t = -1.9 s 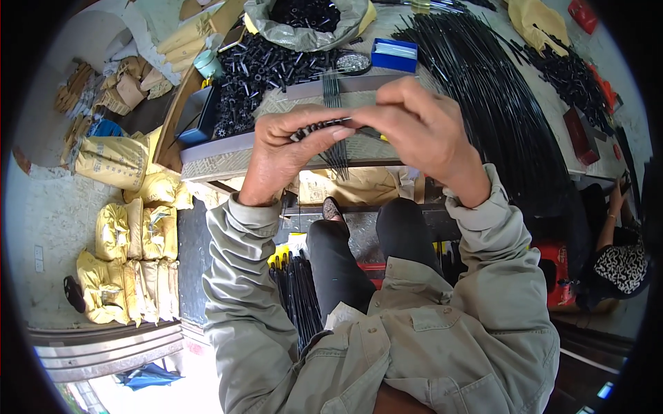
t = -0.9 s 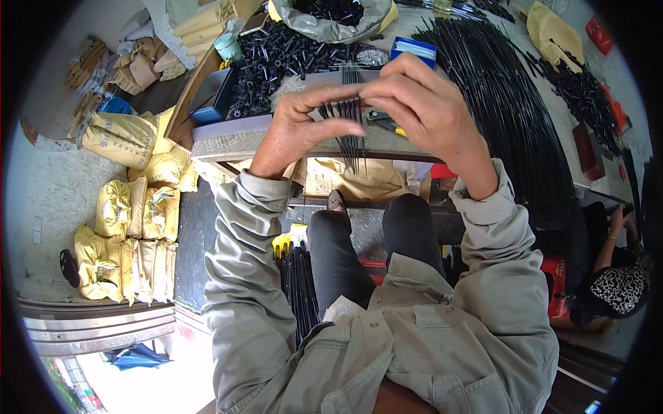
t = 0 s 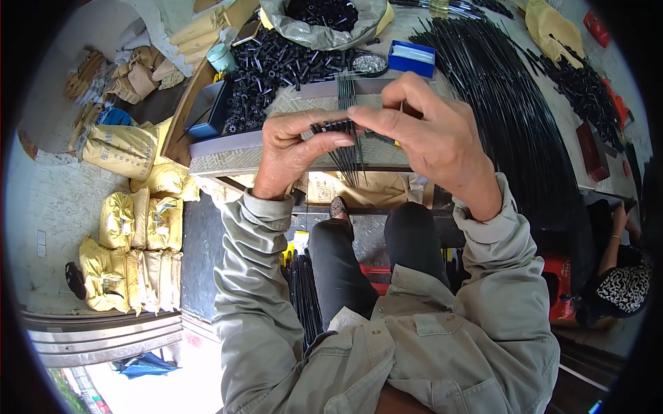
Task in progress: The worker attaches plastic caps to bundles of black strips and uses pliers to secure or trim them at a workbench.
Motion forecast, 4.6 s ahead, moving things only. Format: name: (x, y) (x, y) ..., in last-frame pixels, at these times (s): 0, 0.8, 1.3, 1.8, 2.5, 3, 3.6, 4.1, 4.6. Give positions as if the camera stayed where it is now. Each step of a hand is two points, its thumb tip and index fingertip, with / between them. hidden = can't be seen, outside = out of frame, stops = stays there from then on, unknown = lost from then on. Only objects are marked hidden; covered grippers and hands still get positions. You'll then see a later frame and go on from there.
bundle of black umbrella ribs: (340, 130) (347, 174) (385, 222) (336, 193) (381, 246) (358, 279) (365, 285) (356, 270) (354, 253)
left hand: (347, 141)/(351, 115) (349, 159)/(348, 128) (366, 190)/(369, 171) (327, 204)/(313, 181) (391, 289)/(389, 272) (348, 255)/(373, 255) (361, 231)/(369, 222) (350, 223)/(358, 217) (348, 213)/(357, 210)
right hand: (388, 123)/(364, 108) (333, 138)/(336, 125) (470, 322)/(464, 315) (399, 278)/(391, 265) (380, 276)/(378, 269) (361, 240)/(333, 227) (374, 199)/(375, 194) (347, 14)/(346, 15) (345, 21)/(345, 20)

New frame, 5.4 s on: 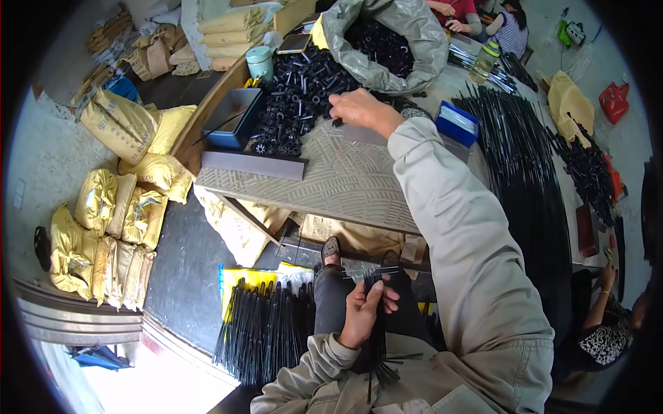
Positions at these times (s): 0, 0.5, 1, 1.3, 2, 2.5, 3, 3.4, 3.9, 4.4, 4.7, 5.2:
bundle of black umbrella ribs: (377, 336) (384, 354) (402, 361) (405, 361) (407, 366) (406, 365) (403, 363) (400, 363) (401, 367) (402, 369) (405, 369) (400, 367)
black plastic runner sleeve: (338, 120) (403, 247) (420, 281) (414, 281) (400, 296) (401, 302) (391, 295) (378, 297) (381, 302) (378, 305) (378, 305) (385, 303)
black plastic top cap: hidden (435, 238) (444, 259) (437, 262) (416, 273) (414, 277) (428, 273) (432, 312) (419, 318) (416, 325) (417, 322) (444, 304)
left hand: (379, 284)/(388, 278) (395, 288)/(401, 285) (400, 297)/(410, 297) (403, 309)/(407, 305) (405, 324)/(395, 302) (406, 319)/(396, 303) (401, 317)/(392, 301) (383, 316)/(374, 301) (388, 321)/(377, 307) (380, 321)/(375, 306) (378, 323)/(378, 305) (381, 315)/(385, 302)
right hand: (339, 117)/(333, 114) (411, 247)/(405, 239) (421, 272)/(411, 263) (414, 275)/(404, 267) (392, 292)/(396, 283) (391, 300)/(397, 291) (411, 281)/(402, 281) (409, 308)/(400, 298) (397, 315)/(393, 306) (389, 325)/(387, 318) (393, 328)/(391, 321) (427, 300)/(418, 293)

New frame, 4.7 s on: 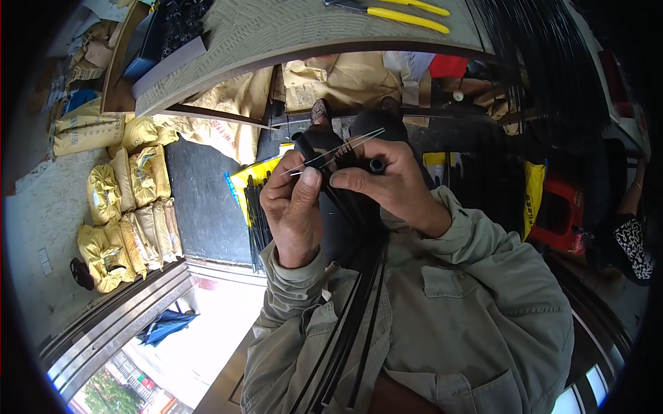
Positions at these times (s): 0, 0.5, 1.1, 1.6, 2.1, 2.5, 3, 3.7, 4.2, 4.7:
bundle of black umbrella ribs: (371, 243) (368, 241) (359, 250) (362, 249) (355, 249) (365, 257) (373, 250) (229, 189) (221, 218) (224, 220)
black plastic runner sleeve: (306, 150) (322, 145) (333, 132) (333, 139) (316, 143) (289, 153) (280, 165) (266, 161) (234, 189) (228, 194)
black plastic top cap: (376, 166) (412, 132) (315, 95) (312, 103) (302, 106) (265, 124) (252, 135) (230, 134) (198, 180) (194, 187)
left hand: (309, 176)/(309, 150) (319, 164)/(324, 145) (342, 165)/(337, 154) (338, 165)/(325, 139) (319, 173)/(318, 147) (288, 180)/(301, 148) (281, 186)/(299, 148) (280, 192)/(240, 159) (242, 202)/(230, 184) (236, 212)/(227, 191)
right hand: (334, 179)/(335, 170) (376, 126)/(367, 121) (308, 131)/(289, 89) (297, 138)/(295, 86) (318, 146)/(342, 57) (323, 180)/(322, 159) (315, 187)/(314, 181) (293, 184)/(297, 171) (274, 193)/(276, 182) (264, 204)/(266, 186)

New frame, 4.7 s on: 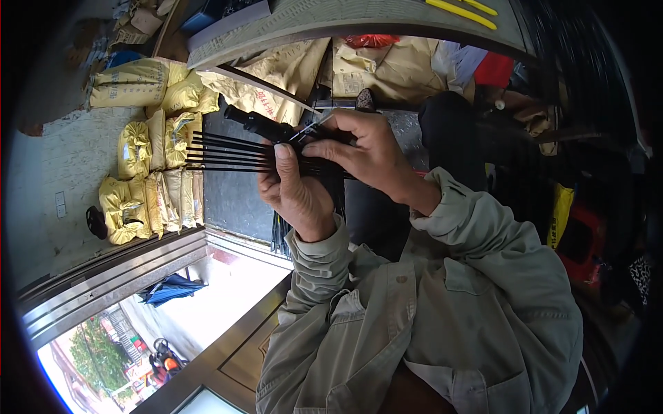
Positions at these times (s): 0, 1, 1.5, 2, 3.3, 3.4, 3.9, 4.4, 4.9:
bundle of black umbrella ribs: (267, 157) (270, 162) (271, 164) (282, 160) (302, 157) (302, 157) (296, 155) stops
black plastic runner sleeve: (278, 132) (282, 142) (284, 148) (296, 138) (316, 133) (316, 132) (311, 132) stops
black plastic top cap: (245, 119) (251, 130) (255, 135) (269, 122) (299, 107) (299, 106) (293, 108) stops
left hand: (283, 149)/(277, 131) (285, 155)/(284, 137) (282, 160)/(290, 140) (302, 148)/(300, 138) (334, 146)/(304, 135) (334, 146)/(304, 134) (326, 142)/(300, 131) stops
right hand: (311, 149)/(316, 133) (316, 166)/(322, 151) (313, 162)/(319, 149) (330, 152)/(330, 129) (348, 149)/(351, 128) (348, 148)/(351, 128) (348, 143)/(345, 126) (349, 142)/(343, 126) (344, 144)/(338, 127)

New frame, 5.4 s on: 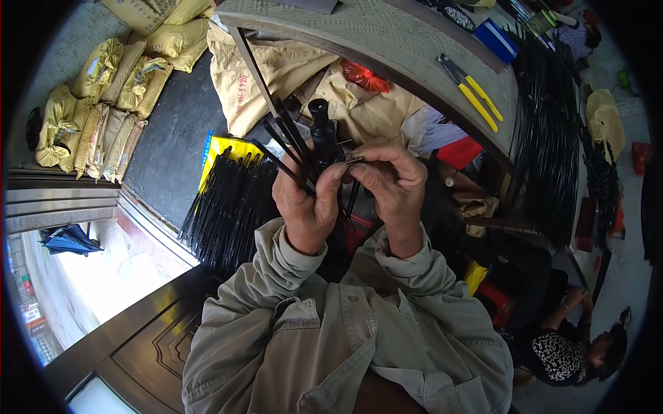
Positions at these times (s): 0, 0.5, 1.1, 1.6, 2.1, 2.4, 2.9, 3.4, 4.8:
bundle of black umbrella ribs: (300, 160) (280, 161) (265, 161) (254, 171) (256, 172) (254, 173) (263, 175) (266, 178) (358, 175)
black plastic runner sleeve: (325, 147) (303, 146) (281, 144) (271, 149) (269, 155) (268, 155) (283, 163) (286, 169) (376, 172)
black plastic top cap: (319, 117) (288, 116) (257, 114) (245, 119) (242, 128) (241, 127) (251, 141) (260, 152) (378, 158)
left hand: (341, 162)/(312, 144) (318, 162)/(300, 146) (285, 161)/(284, 144) (277, 168)/(273, 147) (259, 167)/(274, 152) (257, 169)/(274, 148) (278, 176)/(295, 151) (291, 187)/(310, 167) (393, 193)/(394, 175)
right hand: (355, 171)/(360, 154) (337, 178)/(345, 159) (315, 181)/(324, 170) (298, 184)/(301, 173) (306, 191)/(312, 182) (302, 184)/(310, 174) (307, 190)/(312, 184) (308, 200)/(319, 186) (474, 91)/(486, 94)

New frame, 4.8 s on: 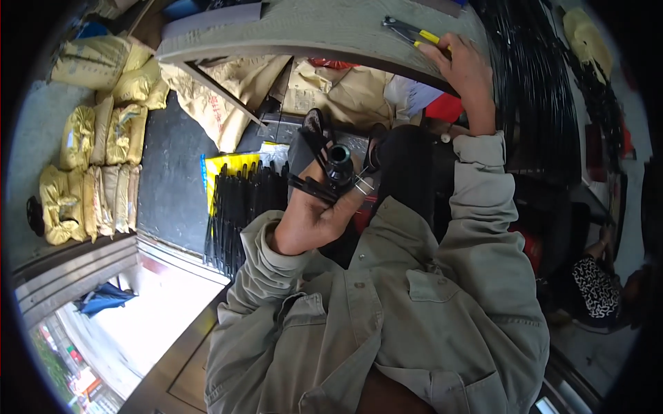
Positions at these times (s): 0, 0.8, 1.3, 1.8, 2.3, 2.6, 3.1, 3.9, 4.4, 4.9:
bundle of black umbrella ribs: (323, 178) (327, 224) (259, 207) (204, 212) (252, 178) (281, 172) (321, 223) (327, 254) (304, 229) (244, 218)
black plastic runner sleeve: (341, 170) (341, 224) (273, 203) (210, 200) (270, 172) (299, 169) (345, 215) (348, 246) (329, 216) (273, 211)
black plastic top cap: (339, 155) (343, 229) (244, 194) (175, 187) (249, 156) (290, 152) (344, 210) (352, 254) (319, 215) (241, 210)
yellow-handled pliers: (423, 38) (414, 199) (353, 171) (233, 175) (332, 152) (382, 175) (424, 231) (420, 250) (400, 211) (365, 177)
left hand: (365, 184)/(359, 168) (358, 227)/(352, 212) (319, 213)/(304, 192) (250, 211)/(241, 182) (302, 186)/(280, 163) (323, 181)/(304, 165) (356, 235)/(362, 193) (359, 276)/(375, 226) (368, 247)/(353, 191) (328, 215)/(280, 143)
right hand: (434, 45)/(448, 44) (429, 187)/(434, 177) (386, 150)/(381, 138) (290, 139)/(277, 126) (352, 123)/(337, 119) (396, 160)/(389, 153) (451, 247)/(428, 215) (439, 259)/(425, 225) (417, 216)/(412, 198) (382, 177)/(372, 157)

